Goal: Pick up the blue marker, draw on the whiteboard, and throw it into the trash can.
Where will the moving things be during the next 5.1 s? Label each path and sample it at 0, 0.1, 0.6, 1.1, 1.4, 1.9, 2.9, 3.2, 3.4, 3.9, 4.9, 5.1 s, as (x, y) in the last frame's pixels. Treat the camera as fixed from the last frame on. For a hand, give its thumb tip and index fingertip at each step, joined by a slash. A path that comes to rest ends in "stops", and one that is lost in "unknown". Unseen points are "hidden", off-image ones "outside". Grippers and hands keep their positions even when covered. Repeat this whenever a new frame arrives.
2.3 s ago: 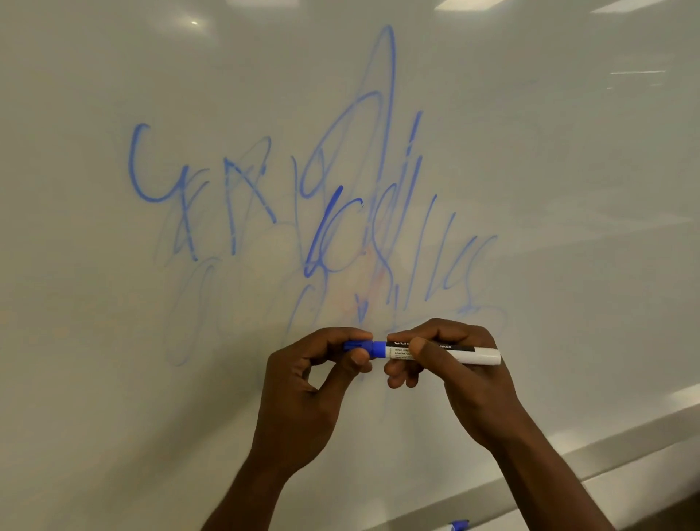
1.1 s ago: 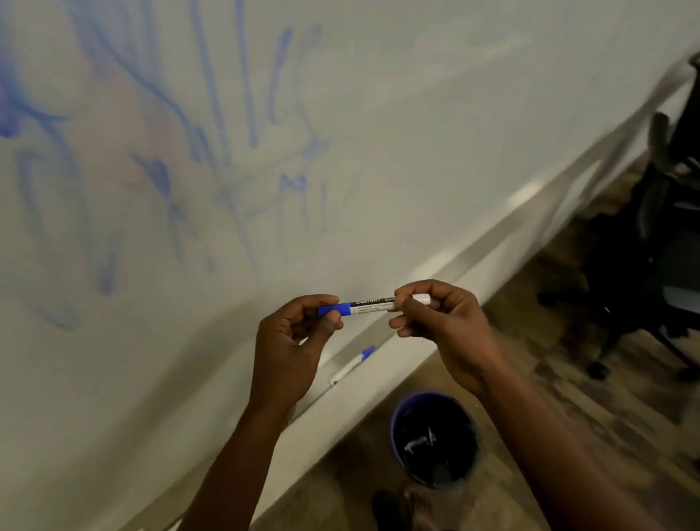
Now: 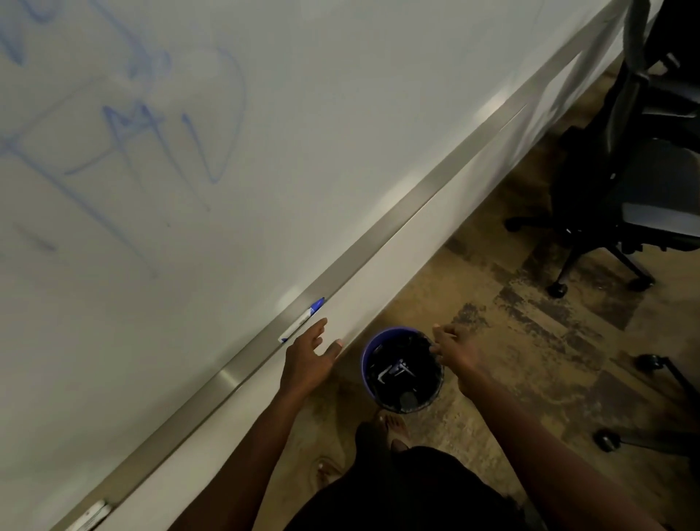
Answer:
white marker with blue tip: (302, 321) (302, 321) (296, 324) (296, 324) (251, 349) outside hidden hidden hidden hidden hidden hidden
left hand: (339, 341)/(325, 318) (327, 341)/(312, 321) (254, 369)/(239, 351) (196, 406)/(175, 391) (140, 405)/(111, 387) outside unknown
right hand: (435, 327)/(435, 333) (416, 319)/(416, 324) (301, 321)/(299, 310) (295, 335)/(283, 330) (249, 356)/(242, 348) outside unknown

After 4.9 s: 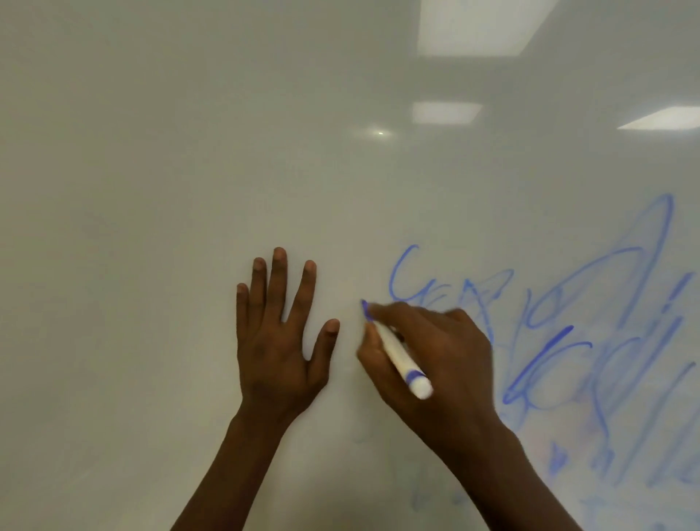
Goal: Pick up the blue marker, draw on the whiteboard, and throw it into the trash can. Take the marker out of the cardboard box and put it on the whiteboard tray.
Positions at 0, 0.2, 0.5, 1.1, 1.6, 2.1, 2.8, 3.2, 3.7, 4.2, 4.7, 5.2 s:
white marker with blue tip: (395, 350) (415, 452) outside outside outside outside hidden hidden hidden hidden hidden hidden
left hand: (328, 313)/(300, 259) (324, 320)/(300, 267) (330, 358)/(301, 307) outside outside outside outside outside outside outside outside outside
right hand: (374, 323)/(375, 317) (390, 433)/(391, 429) outside outside outside outside outside outside outside outside outside outside

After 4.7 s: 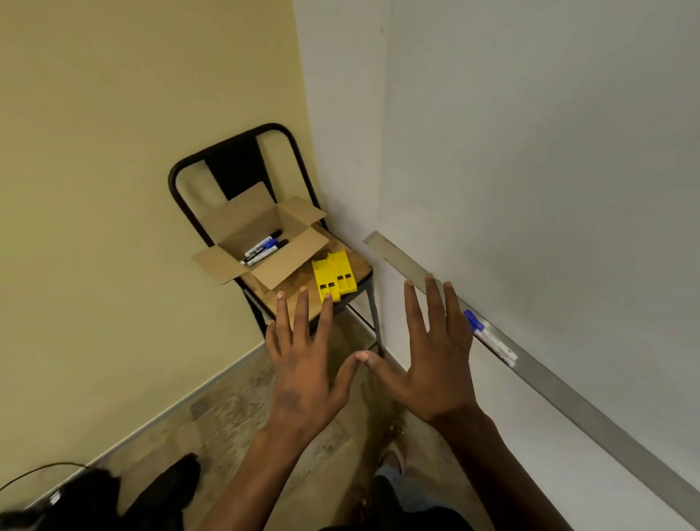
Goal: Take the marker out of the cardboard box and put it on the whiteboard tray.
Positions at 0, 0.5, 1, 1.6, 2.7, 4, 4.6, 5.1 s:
bunch of black and blue markers: (264, 250) (264, 250) (264, 250) (273, 242) (275, 253) (337, 254) (431, 310) (504, 386)
left hand: (358, 348)/(325, 299) (324, 278)/(291, 242) (278, 236)/(261, 211) (274, 257)/(274, 231) (269, 231)/(274, 228) (323, 237)/(333, 221) (421, 298)/(435, 279) (506, 379)/(513, 364)
right hand: (361, 349)/(411, 279) (332, 275)/(358, 220) (285, 242)/(304, 199) (273, 217)/(268, 221) (274, 225)/(269, 227) (333, 229)/(335, 224) (438, 291)/(447, 287) (517, 366)/(530, 358)

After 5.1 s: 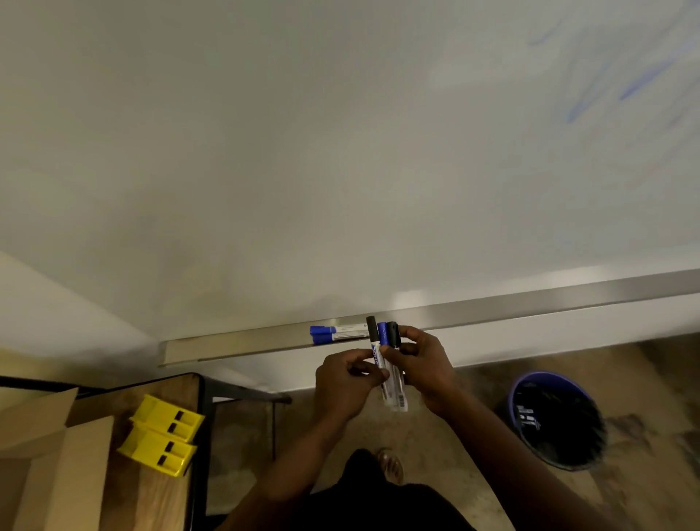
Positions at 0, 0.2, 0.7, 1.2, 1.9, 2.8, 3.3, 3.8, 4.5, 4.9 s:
bunch of black and blue markers: (388, 363) (402, 350) (390, 316) (371, 312) (356, 324) (390, 319) (396, 322) (397, 321) (396, 321) (390, 322)
left hand: (387, 369)/(379, 349) (399, 358)/(391, 338) (389, 331)/(393, 324) (350, 328)/(349, 318) (333, 339)/(317, 324) (357, 334)/(340, 321) (364, 337)/(341, 319) (365, 338)/(342, 318) (370, 336)/(344, 319) (368, 340)/(339, 324)
right hand: (382, 348)/(383, 331) (394, 337)/(396, 324) (393, 320)/(383, 310) (387, 329)/(361, 308) (374, 341)/(354, 322) (424, 326)/(411, 306) (429, 326)/(416, 310) (429, 329)/(423, 313) (429, 330)/(423, 322) (417, 329)/(413, 315)

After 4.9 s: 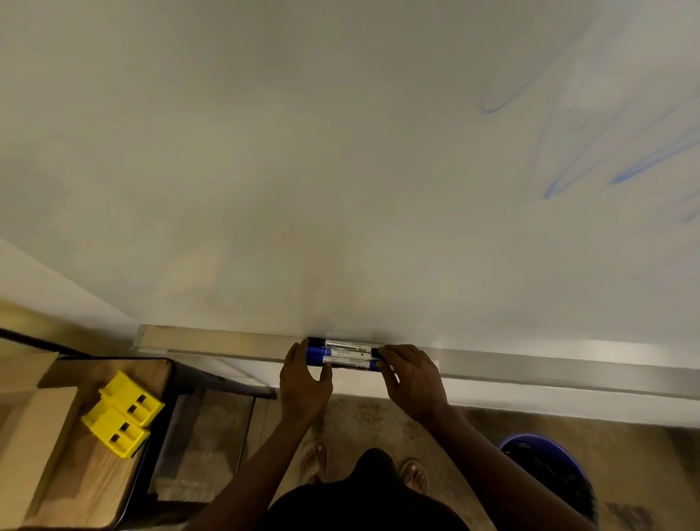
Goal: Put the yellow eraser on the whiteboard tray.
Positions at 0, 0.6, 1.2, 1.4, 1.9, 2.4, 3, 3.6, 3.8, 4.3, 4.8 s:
yellow eraser: (115, 429) (115, 429) (115, 429) (115, 420) (115, 421) (119, 423) (194, 373) (267, 346) (278, 347) stops
yellow eraser: (131, 400) (131, 400) (131, 400) (129, 396) (132, 394) (144, 399) (233, 362) (421, 354) (456, 360) (483, 365) (478, 363)
left hand: (329, 369)/(305, 346) (223, 403)/(200, 394) (127, 428)/(97, 420) (123, 427)/(96, 421) (129, 426)/(97, 420) (136, 427)/(114, 418) (200, 380)/(177, 350) (254, 374)/(264, 328) (258, 391)/(280, 339) (259, 407)/(283, 349) (271, 380)/(279, 344)
right hand: (382, 370)/(381, 355) (257, 386)/(254, 364) (144, 404)/(136, 371) (129, 412)/(124, 377) (120, 408)/(113, 383) (114, 416)/(136, 381) (211, 365)/(237, 334) (421, 380)/(419, 337) (465, 390)/(456, 347) (489, 403)/(477, 361) (474, 389)/(480, 358)

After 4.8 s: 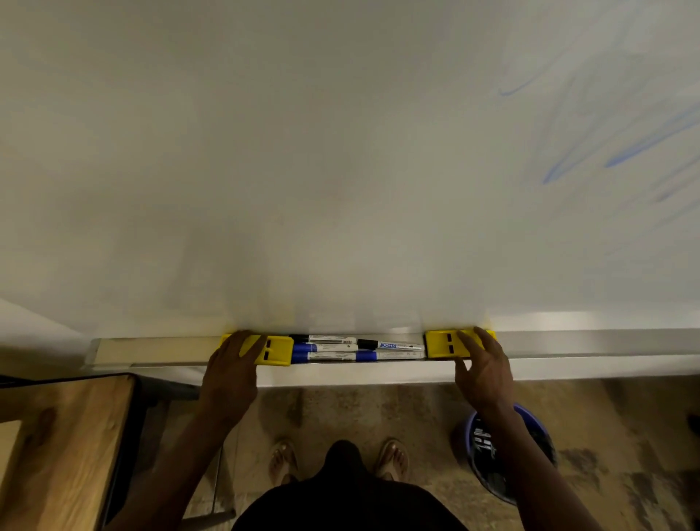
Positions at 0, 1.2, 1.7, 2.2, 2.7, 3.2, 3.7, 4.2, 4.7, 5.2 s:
left hand: (254, 384)/(260, 346) (259, 371)/(249, 345) (259, 374)/(249, 347) (258, 374)/(248, 346) (258, 374)/(249, 345) (257, 374)/(249, 345) (259, 374)/(249, 345) (259, 373)/(250, 345) (260, 374)/(248, 344) (268, 374)/(252, 345)
right hand: (458, 369)/(461, 339) (439, 352)/(459, 337) (439, 352)/(456, 338) (383, 350)/(373, 338) (377, 358)/(376, 351) (377, 356)/(376, 351) (380, 358)/(374, 345) (387, 368)/(375, 348) (419, 346)/(418, 332) (436, 361)/(434, 355)

